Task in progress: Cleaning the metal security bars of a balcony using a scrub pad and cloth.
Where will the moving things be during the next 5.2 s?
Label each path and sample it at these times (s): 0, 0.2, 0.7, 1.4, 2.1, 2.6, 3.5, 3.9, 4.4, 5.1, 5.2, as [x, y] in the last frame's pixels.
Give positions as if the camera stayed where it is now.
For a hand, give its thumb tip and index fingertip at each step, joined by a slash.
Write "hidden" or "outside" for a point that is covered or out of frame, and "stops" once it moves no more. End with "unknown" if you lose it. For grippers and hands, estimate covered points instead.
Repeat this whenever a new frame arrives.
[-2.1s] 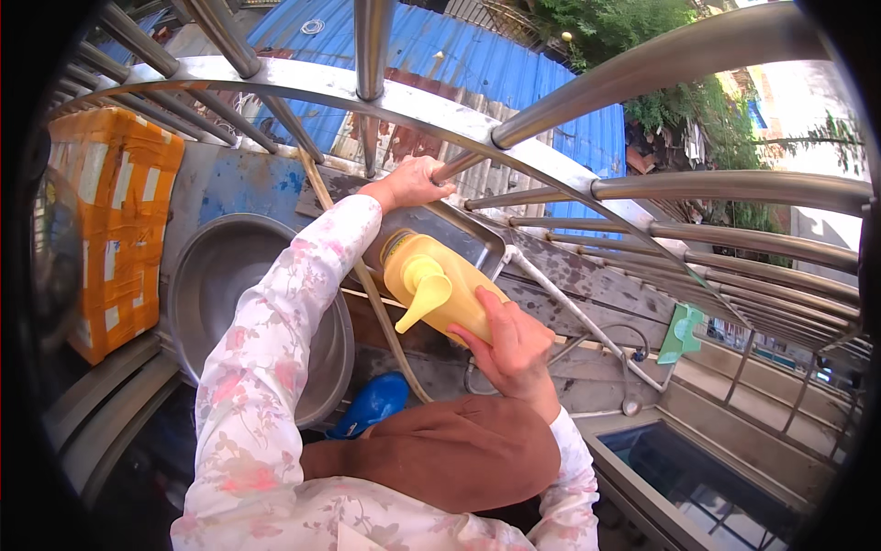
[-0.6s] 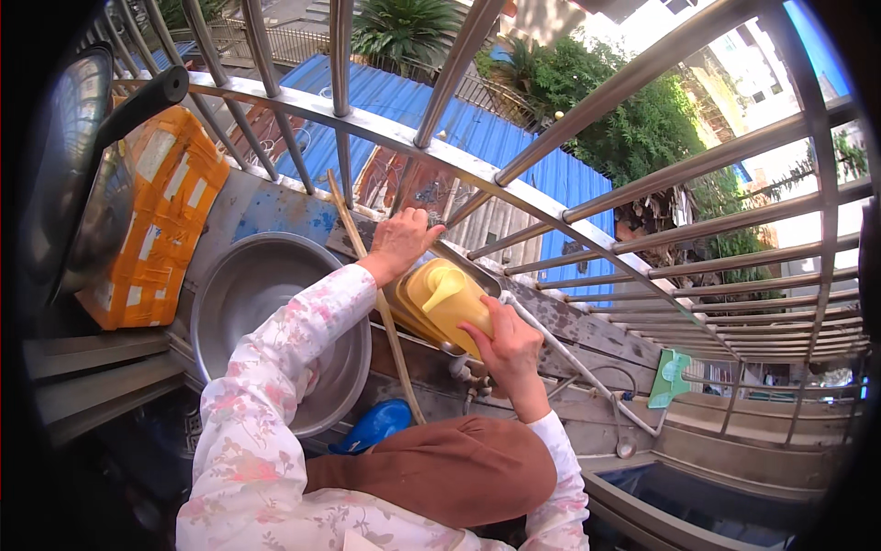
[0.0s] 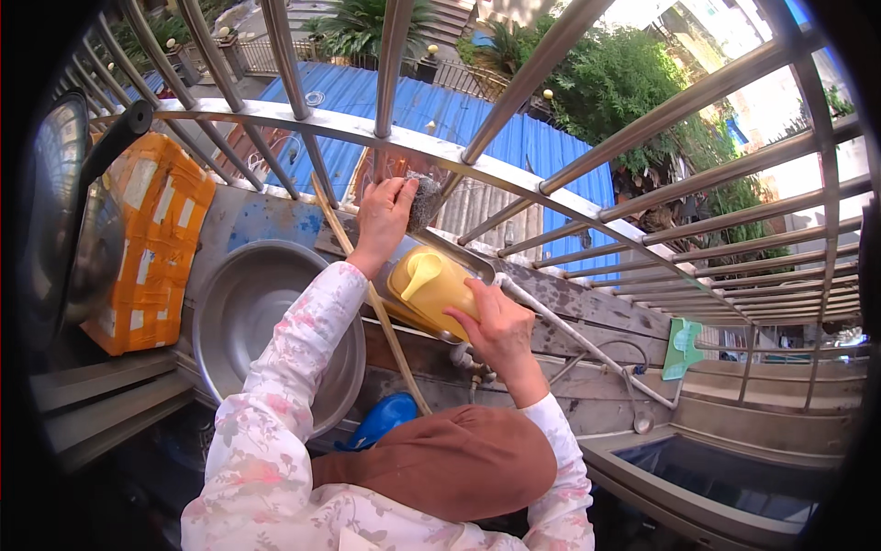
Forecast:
steel wool scrub pad: [424, 201] [434, 189] [346, 199] [388, 166] [364, 207] [381, 166] [289, 176] [317, 143] [326, 166] [318, 196] [309, 181]
left hand: [413, 186]/[407, 195] [427, 191]/[424, 182] [324, 183]/[334, 183] [405, 163]/[395, 161] [386, 218]/[374, 209] [405, 175]/[401, 174] [324, 175]/[294, 171] [341, 142]/[328, 138] [349, 167]/[348, 167] [330, 200]/[329, 189] [322, 187]/[324, 180]
right hand: [451, 311]/[471, 282] [452, 312]/[473, 282] [454, 308]/[475, 280] [454, 315]/[476, 286] [444, 312]/[464, 283] [449, 318]/[471, 288] [451, 298]/[471, 270] [448, 303]/[469, 274] [448, 311]/[467, 279] [421, 294]/[450, 271] [413, 289]/[441, 268]

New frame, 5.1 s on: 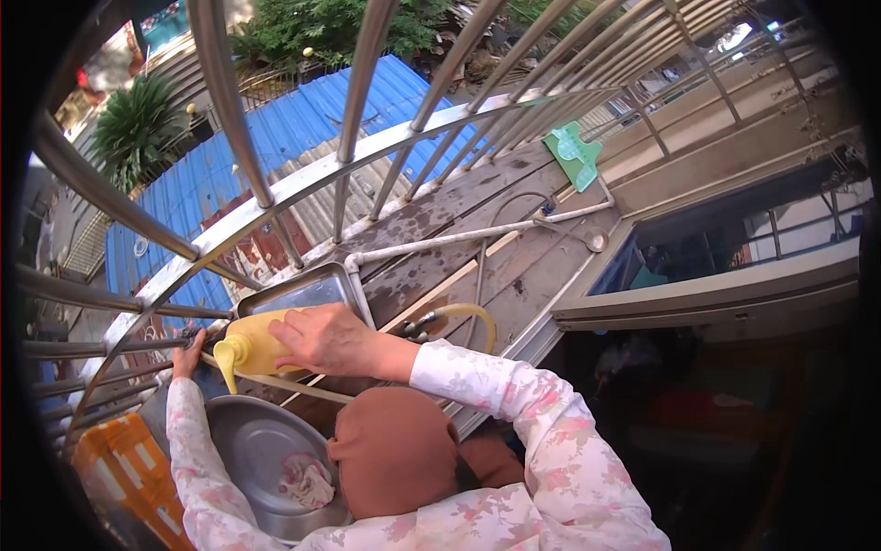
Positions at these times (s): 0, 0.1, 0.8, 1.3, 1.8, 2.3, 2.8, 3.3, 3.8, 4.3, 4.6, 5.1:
steel wool scrub pad: [191, 337] [174, 339] [154, 346] [190, 348] [112, 355] [153, 355] [165, 351] [124, 365] [173, 350] [186, 444] [258, 456] [131, 439]
left hand: [200, 332]/[193, 324] [184, 333]/[182, 325] [170, 334]/[170, 330] [199, 351]/[187, 352] [120, 338]/[100, 354] [157, 339]/[159, 335] [176, 344]/[172, 341] [136, 344]/[130, 334] [189, 345]/[164, 340] [191, 438]/[179, 439] [281, 455]/[238, 467] [136, 441]/[129, 432]
right hand: [282, 365]/[279, 329] [275, 366]/[273, 333] [272, 370]/[268, 339] [286, 356]/[269, 324] [291, 343]/[277, 315] [295, 344]/[276, 312] [297, 348]/[276, 314] [302, 343]/[282, 309] [302, 346]/[281, 312] [287, 337]/[273, 306] [285, 336]/[272, 307] [292, 342]/[280, 313]

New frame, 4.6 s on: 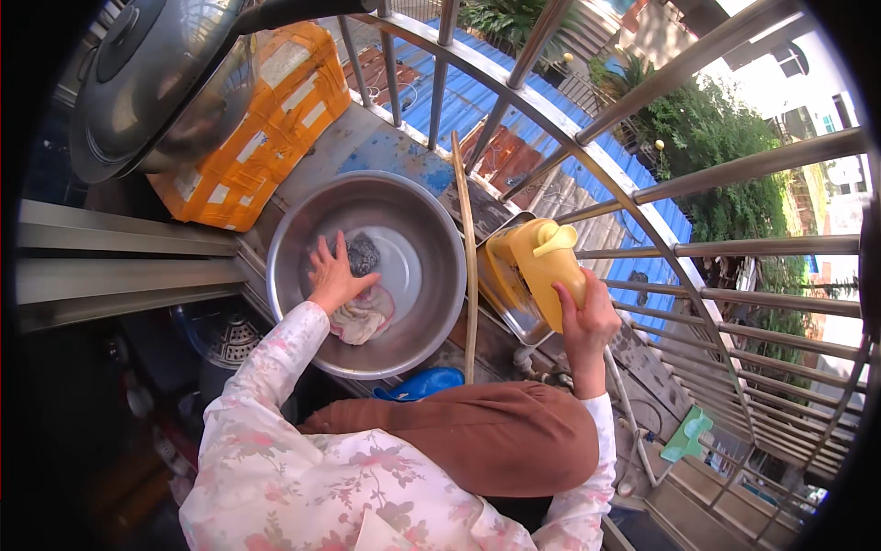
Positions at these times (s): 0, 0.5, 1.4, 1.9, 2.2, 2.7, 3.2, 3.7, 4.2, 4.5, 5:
steel wool scrub pad: [361, 255] [354, 103] [386, 115] [391, 110] [384, 71] [400, 98] [369, 123] [346, 245] [352, 295] [338, 277] [370, 275]
white and pink cloth: [362, 315] [362, 315] [362, 315] [362, 315] [362, 315] [362, 315] [362, 315] [362, 315] [362, 315] [364, 303] [398, 291]
left hand: [370, 280]/[338, 232] [358, 111]/[356, 99] [404, 114]/[400, 105] [405, 103]/[392, 102] [397, 34]/[395, 30] [408, 94]/[400, 86] [372, 109]/[369, 108] [353, 266]/[349, 242] [360, 314]/[349, 290] [359, 297]/[364, 273] [387, 275]/[388, 268]
right hand: [557, 287]/[583, 271] [554, 295]/[581, 280] [551, 310]/[586, 285] [553, 306]/[588, 281] [553, 305]/[585, 282] [558, 311]/[593, 287] [545, 293]/[578, 272] [564, 310]/[602, 295] [431, 345]/[436, 332] [369, 283]/[370, 263] [385, 273]/[386, 278]

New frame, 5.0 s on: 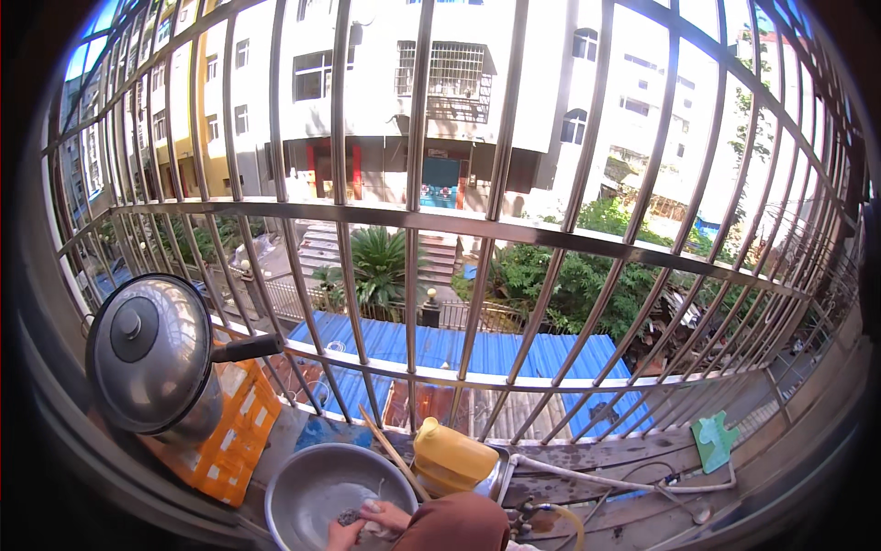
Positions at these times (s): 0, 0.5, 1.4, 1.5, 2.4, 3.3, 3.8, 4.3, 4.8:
steel wool scrub pad: [348, 518] [352, 550] [369, 526] [357, 530] [361, 546] [351, 548] [346, 546] outside [360, 548]
white and pink cloth: [374, 521] [431, 298] [487, 212] [492, 222] [680, 281] [515, 263] [705, 305] [665, 345] [622, 386]
left hand: [360, 513]/[360, 511] outside/[347, 545] [376, 536]/[359, 527] [368, 540]/[352, 534] outside/[352, 550] outside/[340, 550] outside/[333, 545] outside outside/[351, 546]
right hand: [358, 512]/[361, 516] [412, 320]/[424, 293] [489, 234]/[481, 195] [499, 229]/[483, 199] [677, 293]/[695, 257] [542, 258]/[525, 258] [718, 295]/[716, 282] [654, 349]/[675, 344] [622, 389]/[628, 385]

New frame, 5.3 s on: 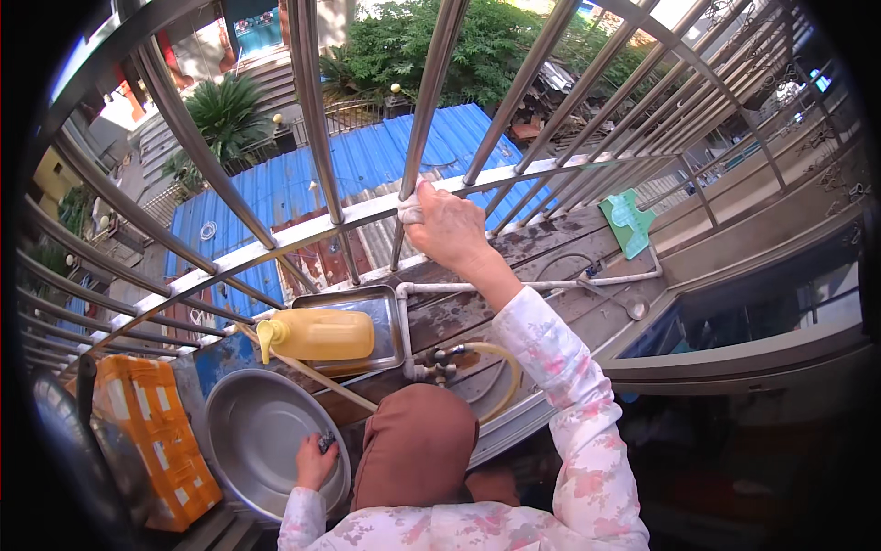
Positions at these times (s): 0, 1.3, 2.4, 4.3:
steel wool scrub pad: [326, 442] [314, 461] [280, 359] [624, 301]
white and pink cloth: [412, 208] [273, 435] stops
left hand: [334, 446]/[322, 440] [323, 464]/[308, 464] [249, 366]/[267, 340] [179, 126]/[164, 124]
right hand: [416, 219]/[429, 202] [304, 299]/[298, 304] [259, 317]/[275, 318] [624, 286]/[624, 281]

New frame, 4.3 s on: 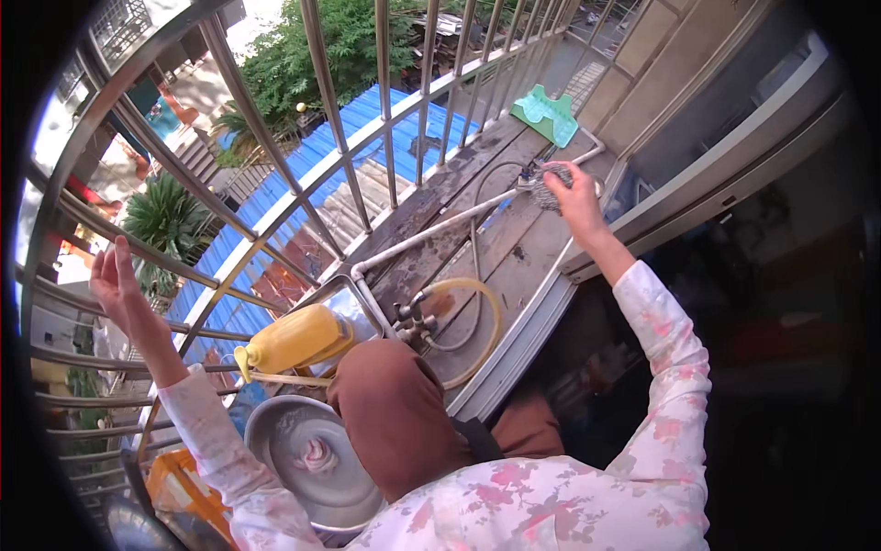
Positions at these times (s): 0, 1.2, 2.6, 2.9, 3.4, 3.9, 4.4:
steel wool scrub pad: [551, 189] [550, 98] hidden hidden [759, 178] [673, 343] [673, 383]
round metal clip hanger: hidden outside outside outside [655, 287] [594, 360] [636, 390]
left hand: [115, 243]/[107, 248] [129, 219]/[135, 235] [148, 234]/[161, 258] [151, 229]/[164, 252] [127, 231]/[135, 265] [122, 235]/[125, 268] [114, 242]/[122, 243]
right hand: [542, 175]/[541, 170] [555, 105]/[551, 95] unknown

